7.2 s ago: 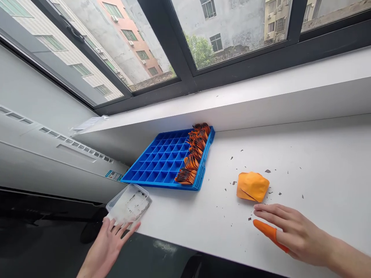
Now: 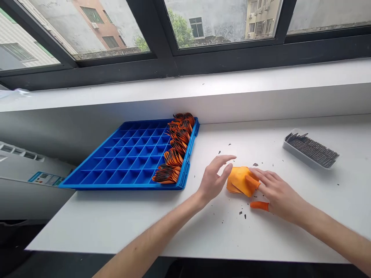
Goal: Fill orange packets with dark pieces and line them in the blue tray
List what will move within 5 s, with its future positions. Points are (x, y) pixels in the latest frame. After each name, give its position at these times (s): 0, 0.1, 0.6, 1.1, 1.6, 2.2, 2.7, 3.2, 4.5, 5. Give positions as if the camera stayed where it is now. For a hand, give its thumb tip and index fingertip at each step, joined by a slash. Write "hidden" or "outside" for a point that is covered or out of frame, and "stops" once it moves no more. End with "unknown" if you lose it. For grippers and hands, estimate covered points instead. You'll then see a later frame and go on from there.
orange packet: (243, 179) (242, 180) (251, 170) (238, 179) (239, 181) (239, 182) (240, 181) (237, 181) (239, 186) (239, 192)
left hand: (231, 163)/(236, 161) (235, 170)/(243, 166) (238, 187)/(240, 161) (241, 179)/(244, 176) (241, 184)/(243, 184) (240, 182)/(232, 186) (241, 183)/(240, 185) (240, 182)/(240, 183) (237, 183)/(237, 185) (241, 208)/(249, 177)
right hand: (251, 196)/(249, 183) (251, 193)/(249, 191) (267, 171)/(258, 170) (254, 179)/(244, 171) (247, 183)/(246, 186) (246, 183)/(242, 185) (246, 184)/(245, 190) (255, 177)/(248, 169) (253, 189)/(250, 190) (252, 188)/(250, 193)

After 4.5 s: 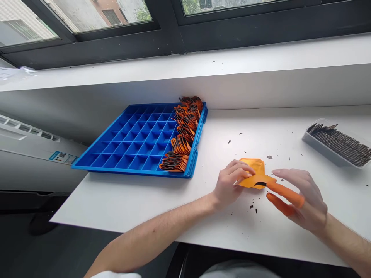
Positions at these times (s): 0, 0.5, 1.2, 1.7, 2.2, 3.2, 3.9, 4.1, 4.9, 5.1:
orange packet: (255, 181) (256, 188) (260, 189) (258, 190) (261, 205) (257, 205) (260, 203) (258, 197) stops
left hand: (252, 177)/(251, 180) (259, 207)/(269, 174) (265, 217)/(274, 178) (260, 205)/(271, 187) (269, 243)/(281, 192) (256, 220)/(273, 201) (260, 216)/(272, 203) (253, 210)/(270, 197) (248, 208)/(270, 202) (248, 204)/(271, 201)
right hand: (271, 186)/(270, 188) (271, 185)/(270, 191) (265, 189)/(267, 200) (253, 212)/(259, 201) (270, 200)/(273, 214) (279, 248)/(262, 212) (261, 204)/(267, 213) (268, 221)/(261, 208) (344, 126)/(337, 127) (324, 126)/(316, 127)

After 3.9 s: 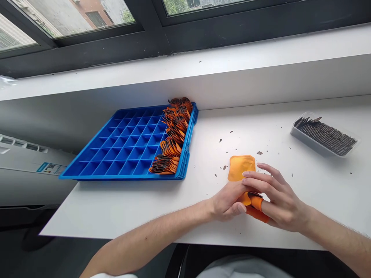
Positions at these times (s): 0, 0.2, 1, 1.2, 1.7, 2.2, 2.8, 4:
orange packet: (247, 198) (244, 192) (242, 192) (243, 190) (244, 188) (245, 189) (246, 183) (253, 195)
left hand: (245, 211)/(260, 198) (238, 205)/(258, 191) (232, 203)/(257, 196) (232, 200)/(258, 196) (229, 195)/(257, 194) (229, 198)/(260, 190) (250, 187)/(253, 186) (253, 210)/(262, 186)
right hand: (247, 199)/(254, 208) (253, 215)/(248, 202) (325, 117)/(321, 119) (308, 119)/(303, 121) (308, 121)/(309, 124) (320, 115)/(321, 116) (316, 127)/(312, 119) (251, 200)/(253, 201)

